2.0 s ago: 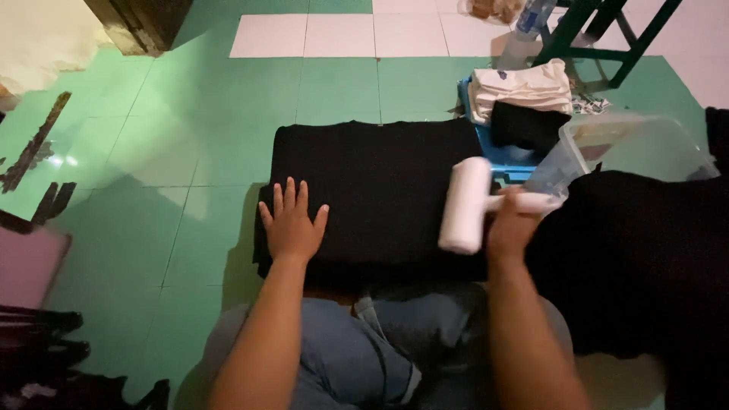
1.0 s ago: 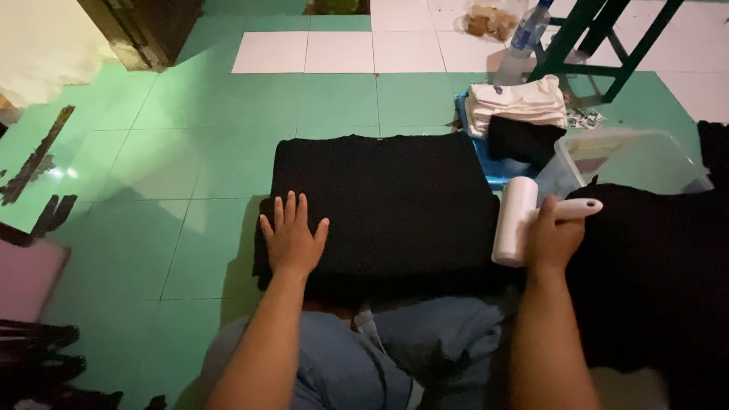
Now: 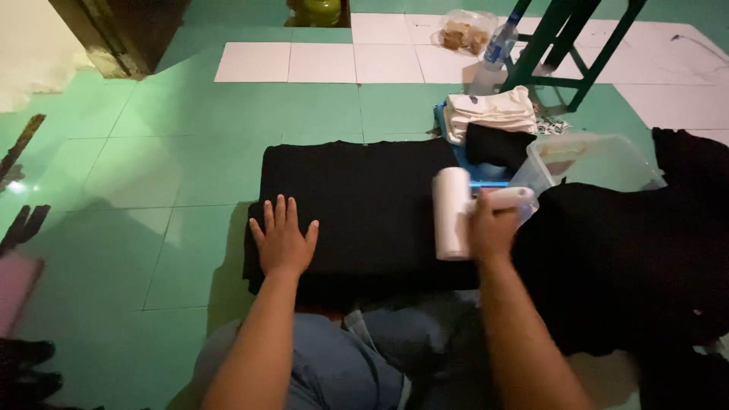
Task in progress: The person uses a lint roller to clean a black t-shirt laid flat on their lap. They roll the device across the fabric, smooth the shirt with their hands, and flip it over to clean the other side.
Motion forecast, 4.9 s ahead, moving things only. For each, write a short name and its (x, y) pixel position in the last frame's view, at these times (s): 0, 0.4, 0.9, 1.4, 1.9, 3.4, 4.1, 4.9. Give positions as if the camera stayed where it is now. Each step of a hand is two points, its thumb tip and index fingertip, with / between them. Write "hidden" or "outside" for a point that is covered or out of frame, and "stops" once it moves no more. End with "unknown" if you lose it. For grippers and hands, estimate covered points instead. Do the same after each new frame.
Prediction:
white lint roller: (454, 213) (408, 227) (490, 213) (422, 223) (482, 211) (467, 225) (381, 225) (525, 225)
left hand: (316, 223)/(291, 203) (316, 222)/(292, 202) (314, 222)/(291, 202) (315, 223)/(292, 203) (313, 223)/(293, 204) (319, 230)/(313, 213) stops
right hand: (476, 195)/(478, 200) (436, 206)/(433, 208) (510, 193)/(513, 199) (449, 202)/(445, 206) (508, 191)/(505, 199) (494, 207)/(495, 213) (409, 207)/(407, 211) (531, 209)/(537, 207)

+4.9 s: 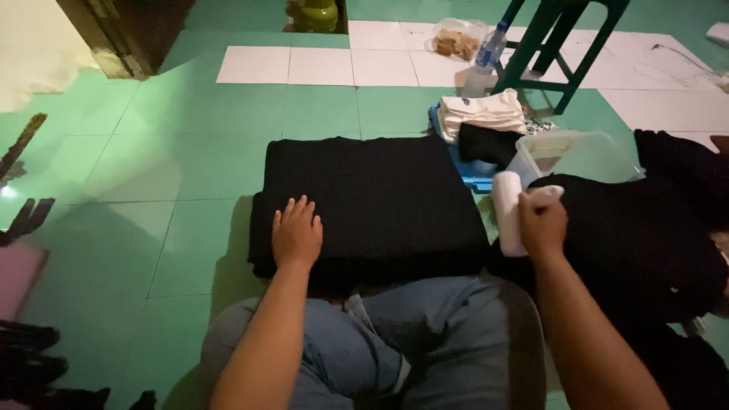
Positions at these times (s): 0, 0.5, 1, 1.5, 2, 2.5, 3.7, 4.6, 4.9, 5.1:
white lint roller: (511, 212) (360, 225) (289, 177) (338, 204) (348, 209) (356, 215) (337, 207) (239, 209) (324, 200) (340, 215)
left hand: (317, 217)/(312, 205) (360, 245)/(384, 243) (294, 205)/(281, 199) (307, 198)/(300, 193) (326, 201)/(324, 209) (342, 196)/(335, 212) (308, 190)/(310, 204) (208, 199)/(211, 212) (299, 185)/(300, 198) (320, 199)/(318, 214)
right hand: (517, 196)/(523, 195) (369, 258)/(368, 245) (414, 232)/(413, 215) (431, 221)/(431, 215) (430, 221)/(429, 217) stops

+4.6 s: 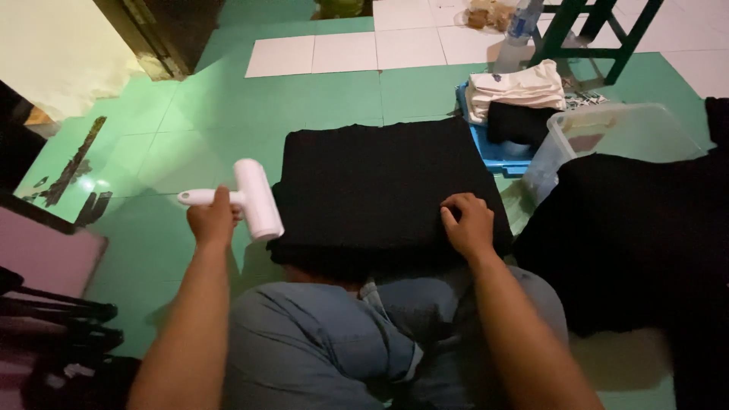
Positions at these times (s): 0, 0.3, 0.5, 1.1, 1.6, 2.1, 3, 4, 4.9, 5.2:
white lint roller: (256, 199) (335, 189) (353, 203) (274, 216) (298, 190) (325, 209) (248, 202) (248, 219) (310, 206) (249, 224)
left hand: (226, 190)/(231, 202) (310, 174)/(312, 187) (332, 188)/(332, 202) (245, 207)/(246, 218) (269, 178)/(271, 192) (316, 193)/(305, 204) (213, 200)/(220, 212) (226, 209)/(227, 220) (298, 192)/(289, 203) (222, 214)/(225, 225)

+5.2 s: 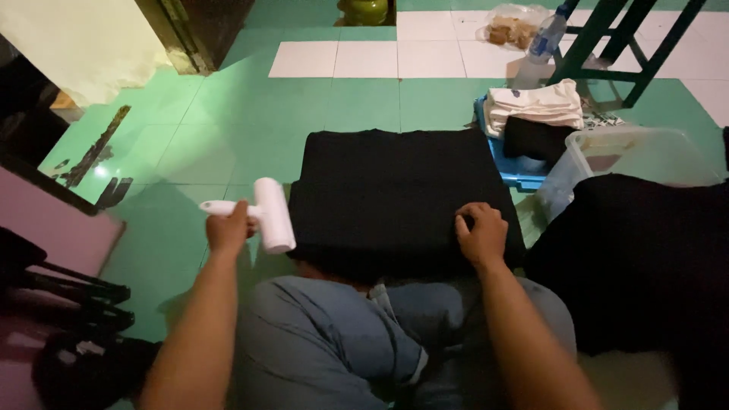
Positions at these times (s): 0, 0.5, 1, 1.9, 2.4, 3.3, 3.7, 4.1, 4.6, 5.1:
white lint roller: (271, 215) (248, 269) (240, 273) (249, 264) stops
black t-shirt with yellow label: (403, 212) (403, 212) (403, 212) (403, 212) (400, 217) (401, 213) (399, 211) (401, 208) (401, 200) (403, 193)
left hand: (244, 204)/(245, 216) (218, 273)/(228, 285) (249, 283)/(241, 285) (341, 192)/(340, 172) (334, 204)/(331, 200) (337, 200)/(336, 191) (337, 236)/(338, 233) (327, 222)/(325, 215) (328, 127)/(324, 128) (327, 105)/(319, 107)
right hand: (460, 217)/(460, 216) (460, 217)/(460, 216) (460, 218)/(460, 216) (463, 194)/(466, 175) (482, 214)/(486, 208) (474, 207)/(479, 197) (484, 244)/(488, 238) (480, 231)/(485, 224) (491, 139)/(494, 139) (481, 106)/(485, 102)

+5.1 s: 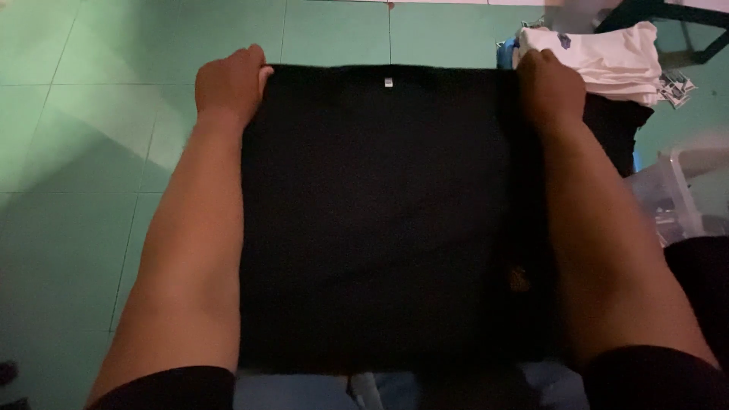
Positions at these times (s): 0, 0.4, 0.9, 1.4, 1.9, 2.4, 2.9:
black t-shirt with yellow label: (393, 216) (395, 199) (382, 235) (390, 244) (386, 259) (386, 267) (392, 307)
left hand: (267, 68)/(254, 71) (259, 22)/(257, 31) (275, 192)/(274, 176) (292, 327)/(298, 302) (334, 339)/(333, 289) (278, 318)/(283, 297) outside
right hand: (522, 75)/(528, 67) (534, 41)/(534, 36) (518, 201)/(520, 187) (513, 329)/(510, 306) (529, 300)/(524, 289) (554, 361)/(542, 337) outside/(579, 391)

